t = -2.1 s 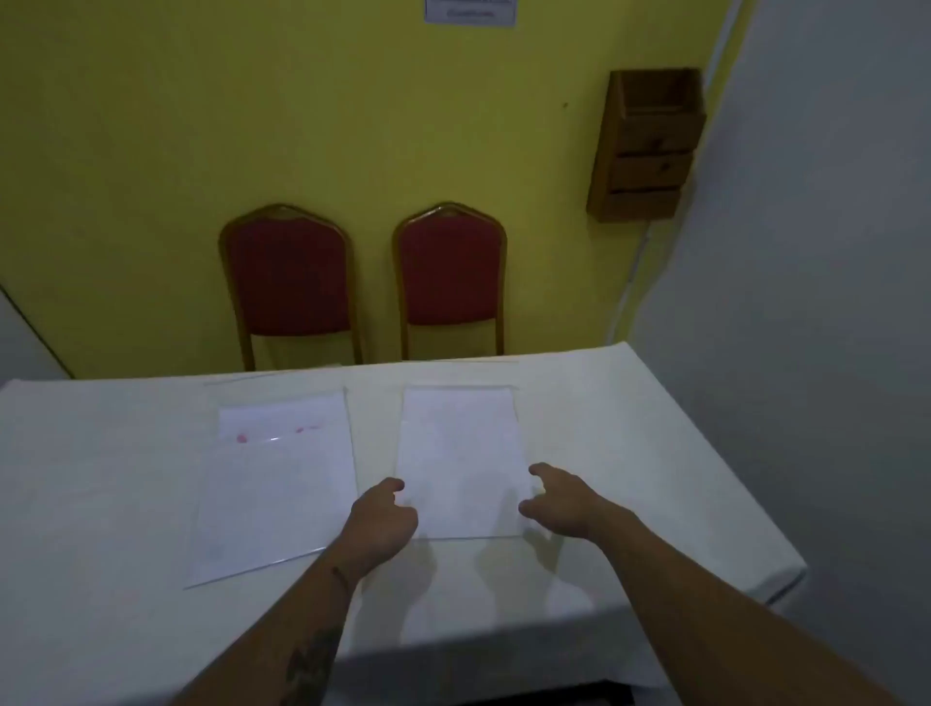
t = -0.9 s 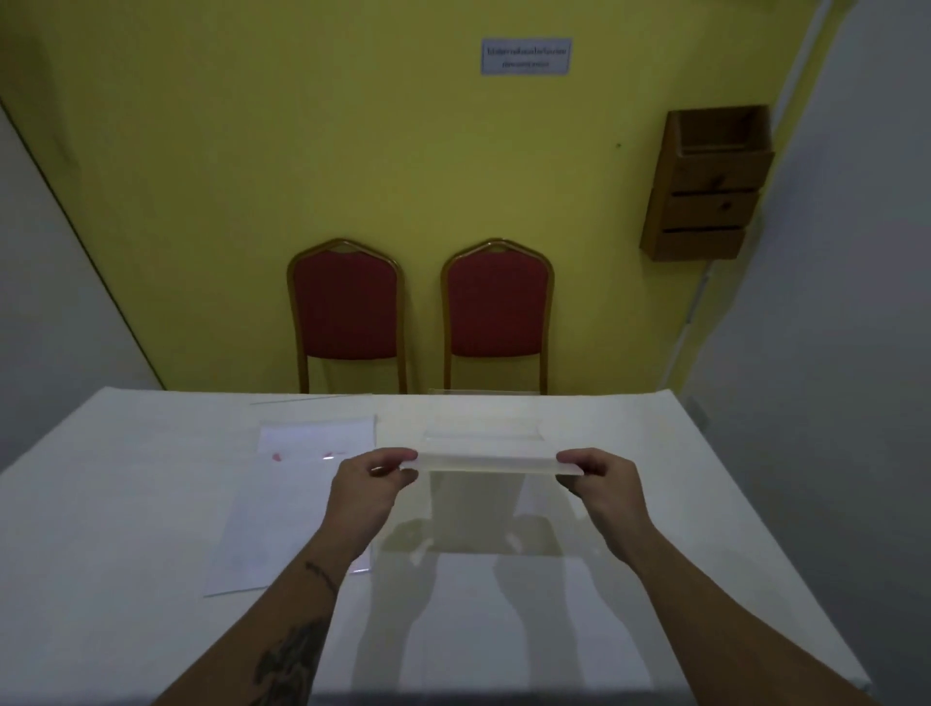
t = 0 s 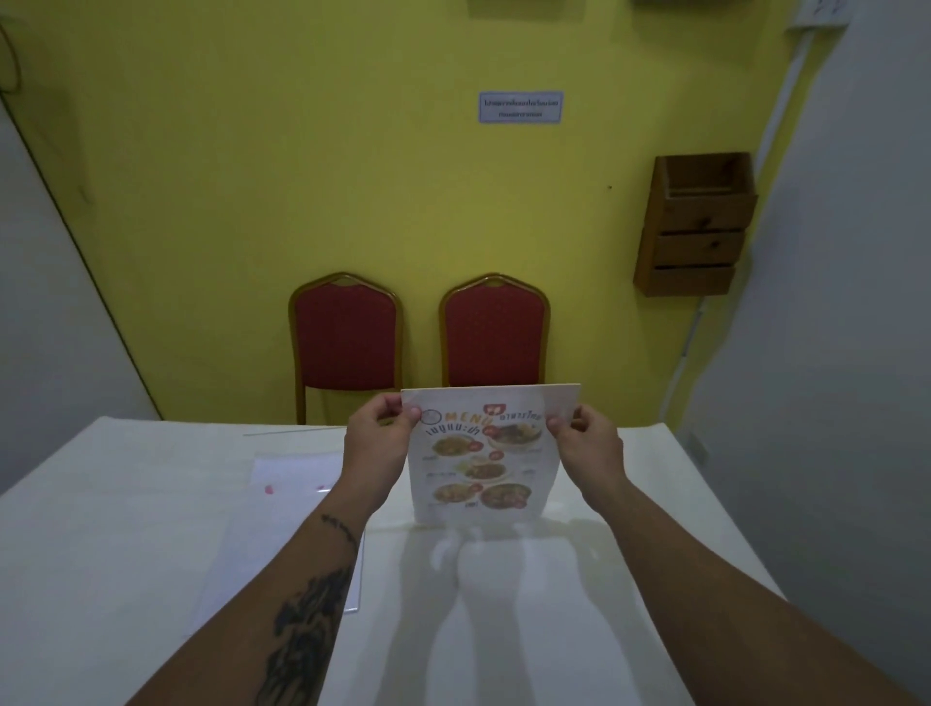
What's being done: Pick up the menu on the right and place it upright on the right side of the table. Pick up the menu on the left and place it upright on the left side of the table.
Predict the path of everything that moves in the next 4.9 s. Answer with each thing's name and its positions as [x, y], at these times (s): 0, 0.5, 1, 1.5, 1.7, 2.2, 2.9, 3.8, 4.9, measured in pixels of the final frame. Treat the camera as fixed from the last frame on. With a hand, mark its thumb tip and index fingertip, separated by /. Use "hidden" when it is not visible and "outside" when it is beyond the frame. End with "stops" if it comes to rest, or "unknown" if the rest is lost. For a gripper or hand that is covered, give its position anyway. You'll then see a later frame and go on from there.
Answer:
Thai food menu in clear stand: [484, 460] [483, 444] [483, 440] stops
Chinese food menu in clear stand: [279, 527] [279, 527] [279, 527] [279, 527] [279, 527] [279, 527] [279, 527] [258, 489] [222, 469]
left hand: [416, 405]/[419, 404] [425, 387]/[424, 380] [422, 386]/[428, 381] [414, 405]/[412, 389] [391, 424]/[397, 410] [244, 536]/[261, 513] [200, 602]/[217, 566] [169, 532]/[177, 505] [158, 405]/[161, 405]
right hand: [552, 414]/[550, 418] [548, 394]/[548, 401] [546, 409]/[553, 394] [547, 425]/[555, 396] [506, 442]/[512, 420] [369, 538]/[378, 505] [315, 603]/[358, 562] [361, 510]/[343, 486] [307, 385]/[307, 383]

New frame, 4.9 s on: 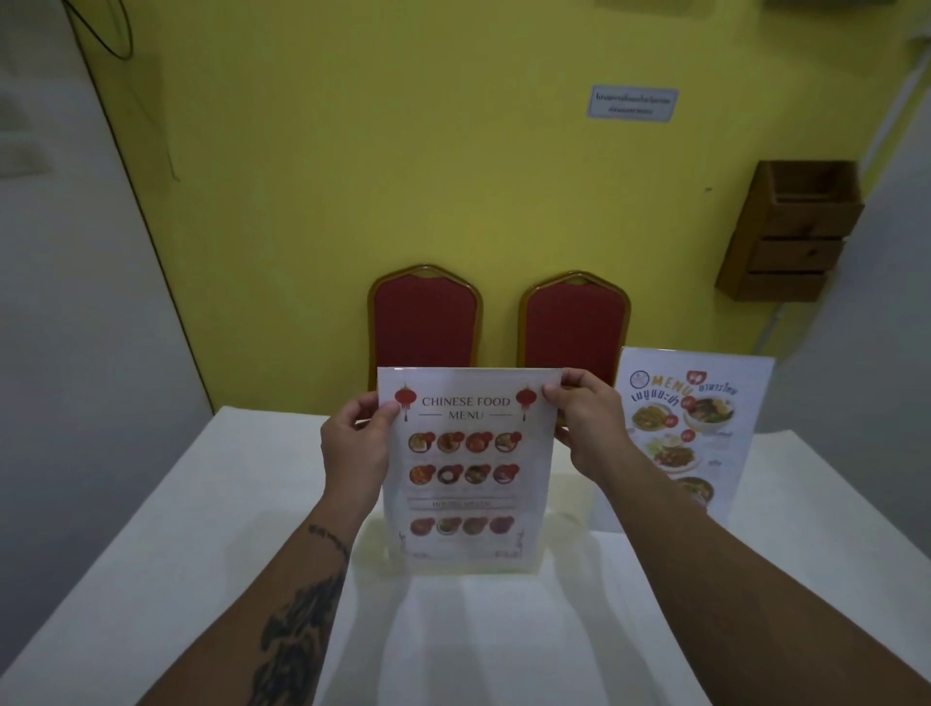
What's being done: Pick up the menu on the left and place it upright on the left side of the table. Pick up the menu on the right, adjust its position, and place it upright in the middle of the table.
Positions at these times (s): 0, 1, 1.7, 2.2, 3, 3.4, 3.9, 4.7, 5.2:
Chinese food menu in clear stand: [465, 472] [466, 466] [420, 442] [292, 403] [263, 395] stops
left hand: [392, 402]/[392, 402] [397, 445]/[391, 425] [359, 440]/[358, 427] [219, 406]/[215, 389] [189, 390]/[183, 380] [177, 394]/[168, 379] [269, 377]/[270, 362] [608, 428]/[602, 404] [622, 428]/[613, 408]
right hand: [546, 387]/[549, 385] [535, 445]/[538, 420] [483, 415]/[486, 398] [349, 367]/[347, 354] [314, 356]/[313, 347] [318, 364]/[321, 350] [411, 374]/[410, 354] [734, 454]/[731, 435] [747, 433]/[755, 412]

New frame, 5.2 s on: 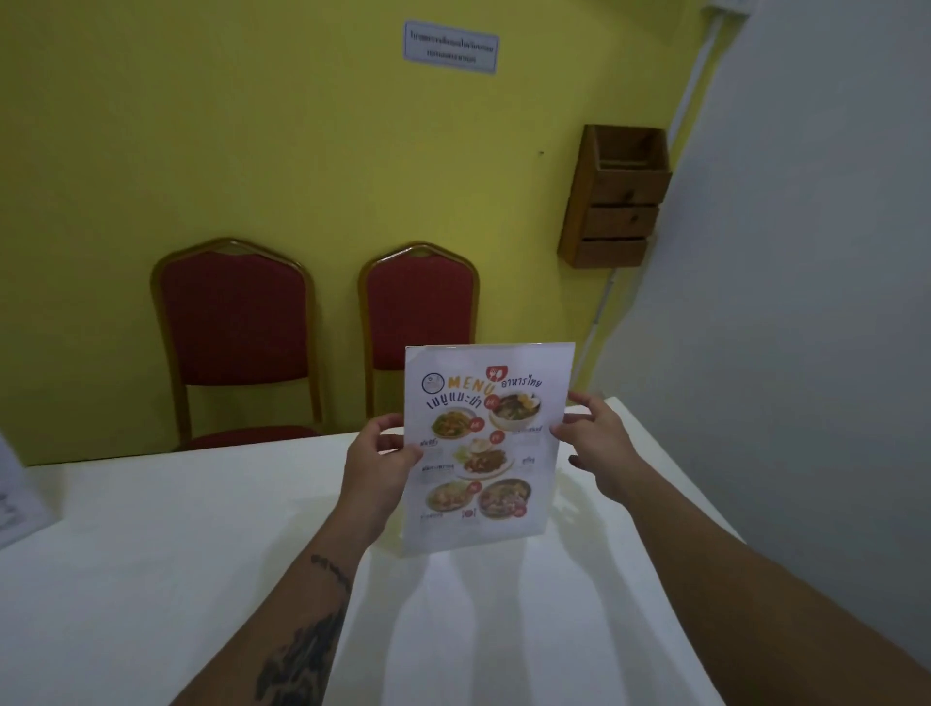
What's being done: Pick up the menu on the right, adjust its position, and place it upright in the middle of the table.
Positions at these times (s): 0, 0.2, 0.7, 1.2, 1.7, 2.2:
Thai food menu in clear stand: [484, 450] [484, 450] [487, 445] [587, 405] [611, 402] [612, 400]
left hand: [418, 443]/[408, 419] [415, 442]/[414, 431] [421, 433]/[426, 423] [534, 377]/[539, 369] [564, 368]/[570, 360] [565, 369]/[569, 359]
right hand: [553, 427]/[564, 399] [545, 426]/[540, 407] [551, 422]/[559, 422] [658, 395]/[668, 390] [682, 395]/[693, 393] [684, 396]/[692, 391]

